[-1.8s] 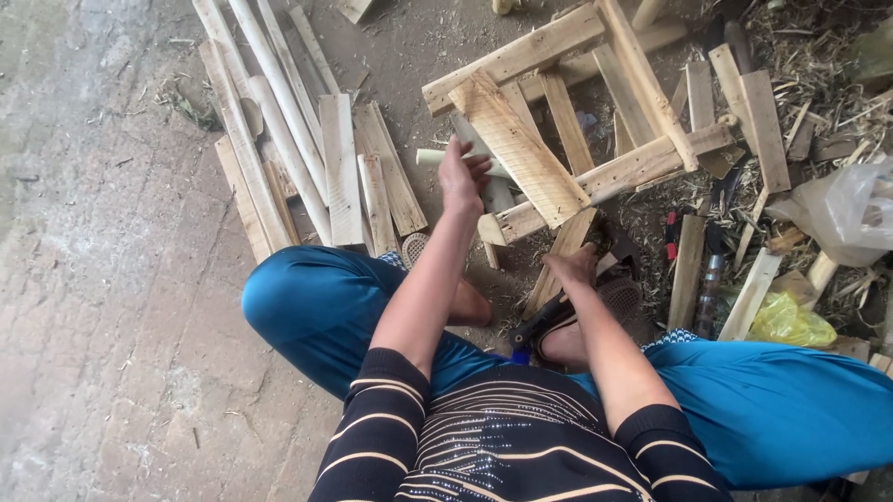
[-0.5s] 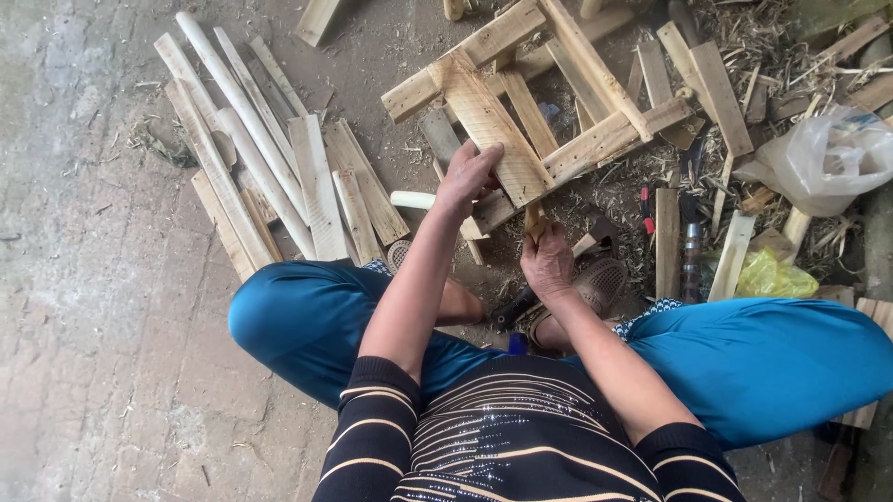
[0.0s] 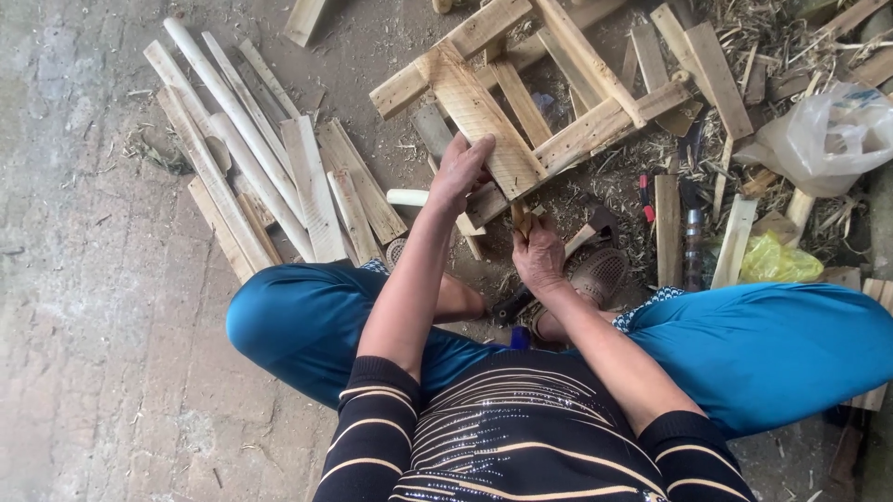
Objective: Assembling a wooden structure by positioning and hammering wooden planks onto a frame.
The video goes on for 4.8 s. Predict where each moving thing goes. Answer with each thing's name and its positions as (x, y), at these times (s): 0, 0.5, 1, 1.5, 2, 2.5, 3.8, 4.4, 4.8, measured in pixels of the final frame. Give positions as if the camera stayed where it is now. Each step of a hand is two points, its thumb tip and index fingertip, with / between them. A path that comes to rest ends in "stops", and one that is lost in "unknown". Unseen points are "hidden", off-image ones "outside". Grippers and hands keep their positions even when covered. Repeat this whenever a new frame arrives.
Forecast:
claw hammer with black grip: (575, 243) (575, 243) (575, 243) (575, 243) (567, 260) (576, 259) (605, 241) (587, 243) (588, 239)
wide saw-marked plank: (481, 120) (480, 119) (482, 119) (483, 117) (485, 114) (489, 113) (485, 98) (494, 102) (486, 98)
wooden stool frame: (539, 95) (538, 94) (541, 93) (543, 93) (545, 89) (547, 91) (518, 74) (525, 81) (515, 74)
left hand: (494, 133)/(491, 133) (498, 137)/(495, 144) (504, 149)/(501, 161) (505, 148)/(502, 162) (513, 158)/(509, 174) (514, 154)/(512, 168) (508, 151)/(510, 157) (513, 158)/(518, 163) (499, 138)/(506, 138)
right hand: (515, 232)/(522, 220) (508, 237)/(521, 210) (518, 232)/(523, 216) (511, 241)/(530, 200) (551, 258)/(571, 257) (559, 246)/(581, 251) (599, 246)/(600, 201) (577, 247)/(567, 184) (579, 238)/(561, 176)

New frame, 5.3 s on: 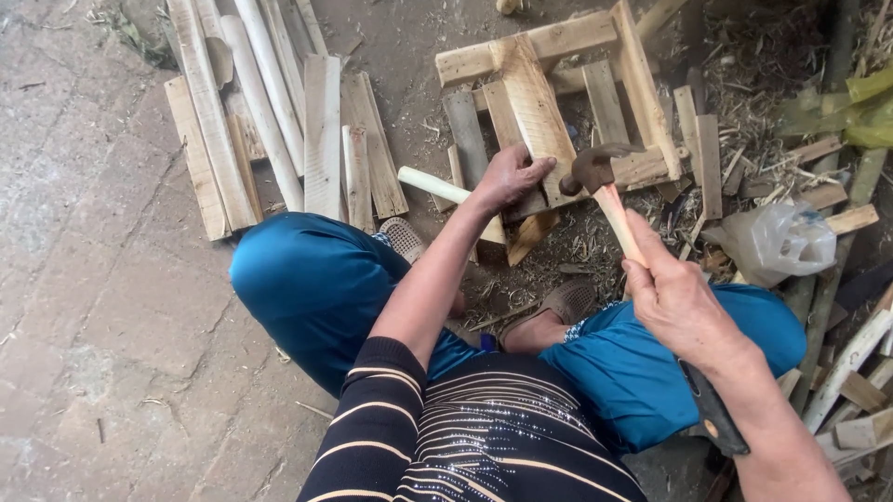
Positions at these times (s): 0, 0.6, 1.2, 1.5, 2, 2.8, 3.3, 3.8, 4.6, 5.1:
claw hammer with black grip: (640, 268) (643, 263) (656, 260) (626, 271) (619, 272) (639, 273) (656, 305) (625, 342) (547, 343) (546, 326)
wide saw-marked plank: (537, 119) (532, 116) (535, 117) (537, 116) (534, 114) (530, 114) (530, 119) (524, 130) (518, 147) (517, 144)
left hand: (554, 162)/(543, 163) (550, 160)/(543, 159) (553, 160)/(544, 159) (556, 161)/(548, 162) (554, 160)/(547, 163) (548, 157)/(542, 159) (543, 160)/(532, 159) (499, 111)/(507, 96) (468, 91)/(503, 86) (456, 89)/(471, 87)
right hand: (634, 270)/(628, 212) (638, 267)/(633, 203) (649, 260)/(648, 191) (622, 262)/(618, 210) (612, 266)/(617, 217) (632, 277)/(656, 230) (646, 299)/(656, 258) (612, 343)/(625, 309) (546, 311)/(554, 306) (481, 141)/(533, 93)

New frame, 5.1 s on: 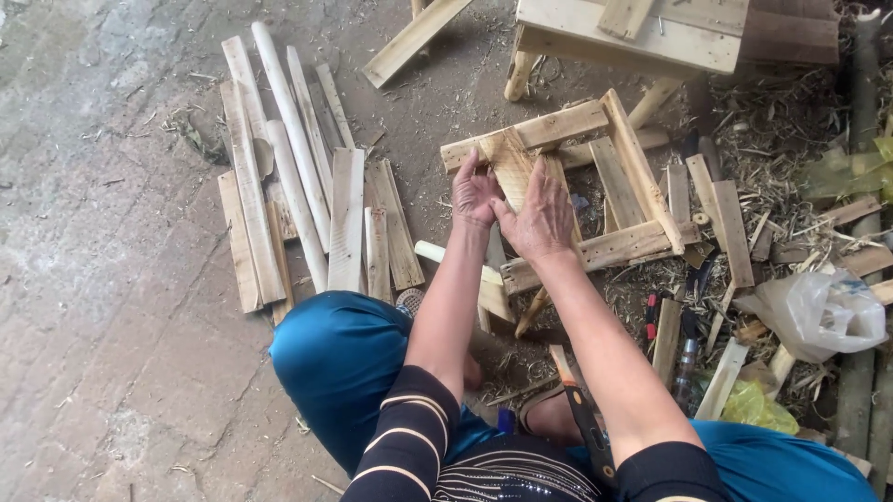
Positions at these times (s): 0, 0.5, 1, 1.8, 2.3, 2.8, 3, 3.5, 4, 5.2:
left hand: (471, 147)/(487, 144) (488, 149)/(489, 144) (493, 140)/(495, 138) (476, 134)/(454, 103) (492, 142)/(480, 139) (484, 149)/(484, 146) (487, 146)/(484, 145) (482, 164)/(489, 151) (487, 144)/(490, 106) (502, 155)/(512, 147)
right hand: (492, 199)/(540, 155) (504, 193)/(542, 156) (516, 183)/(553, 153) (509, 206)/(556, 160) (580, 117)/(565, 139) (553, 123)/(548, 128) (553, 129)/(549, 134) (541, 122)/(532, 138) (499, 181)/(537, 144) (629, 290)/(639, 287)

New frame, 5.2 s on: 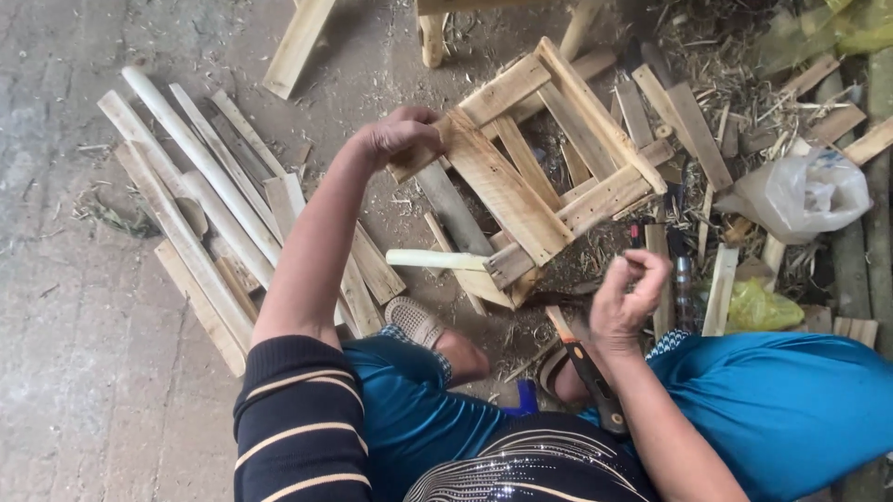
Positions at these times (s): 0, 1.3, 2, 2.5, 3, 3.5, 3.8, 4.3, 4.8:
wide saw-marked plank: (504, 187) (504, 190) (508, 190) (502, 186) (476, 171) (469, 170) (470, 171) (472, 168) (476, 163)
wooden stool frame: (537, 156) (537, 166) (540, 164) (536, 161) (527, 140) (524, 148) (527, 145) (523, 147) (531, 152)
left hand: (438, 154)/(448, 136) (452, 155)/(460, 143) (452, 153)/(452, 114) (452, 151)/(449, 99) (400, 122)/(378, 93) (417, 148)/(403, 115) (406, 147)/(358, 110) (491, 226)/(502, 224) (481, 224)/(495, 238)
right hand: (617, 258)/(626, 254) (541, 259)/(544, 235) (522, 270)/(540, 239) (524, 268)/(534, 244) (481, 200)/(505, 151) (463, 193)/(479, 136) (462, 192)/(479, 136) (447, 173)/(474, 116) (450, 161)/(479, 112)

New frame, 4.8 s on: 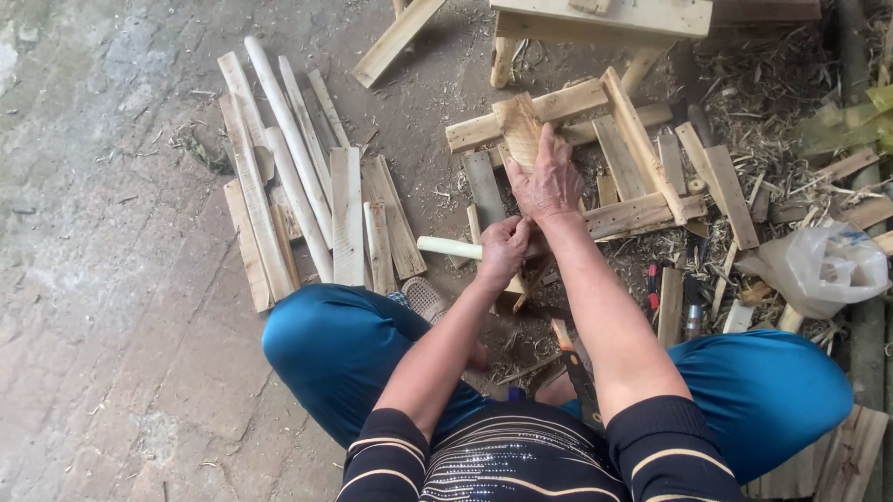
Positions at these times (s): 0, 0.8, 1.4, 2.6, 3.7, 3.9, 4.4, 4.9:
claw hammer with black grip: (571, 358) (571, 358) (571, 358) (577, 361) (613, 351) (642, 365) (682, 350) (493, 203)
wooden stool frame: (583, 170) (584, 170) (582, 161) (576, 152) (576, 152) (576, 152) (576, 152) (583, 172)
white dowel with pale wood scraps: (470, 251) (470, 251) (470, 251) (478, 252) (411, 246) (371, 246) (369, 269) (369, 269)
left hand: (527, 218)/(537, 233) (534, 219)/(541, 228) (533, 216)/(541, 229) (499, 289)/(495, 254) (462, 253)/(438, 227) (422, 233)/(385, 218) (429, 196)/(414, 176) (449, 138)/(469, 140)
right hand: (511, 159)/(546, 123) (516, 158)/(553, 127) (600, 163)/(619, 146) (539, 327)/(560, 313) (586, 315)/(603, 289) (609, 328)/(623, 302) (667, 324)/(674, 265) (531, 200)/(483, 158)

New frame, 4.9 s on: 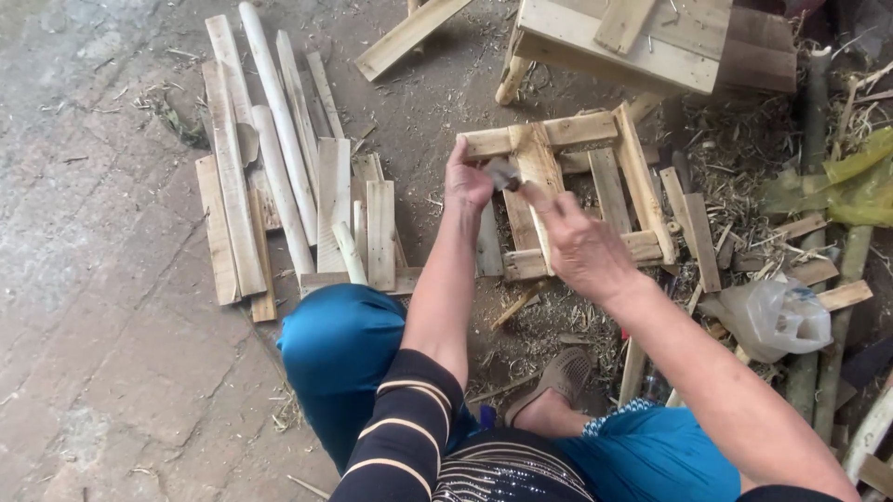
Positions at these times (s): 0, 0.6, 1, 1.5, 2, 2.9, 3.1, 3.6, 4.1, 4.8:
claw hammer with black grip: (565, 230) (551, 196) (545, 178) (695, 241) (652, 350) (603, 307) stops
short brown wooden slat: (513, 308) (513, 308) (513, 308) (513, 308) (513, 308) (526, 303) (517, 308) (500, 328) stops
left hand: (456, 136)/(471, 141) (452, 128)/(469, 121) (451, 133)/(471, 127) (511, 141)/(509, 142) (514, 146)/(501, 146) (512, 146)/(508, 149) (512, 144)/(502, 137) (515, 142)/(502, 141) (483, 139)/(479, 140) (562, 118)/(523, 139)
right hand: (558, 220)/(521, 171) (543, 204)/(511, 167) (555, 181)/(525, 140) (708, 239)/(740, 193) (661, 344)/(671, 341) (512, 306)/(512, 302) (499, 308)/(505, 304) (577, 235)/(585, 220) (523, 199)/(547, 152) (526, 200)/(552, 153)

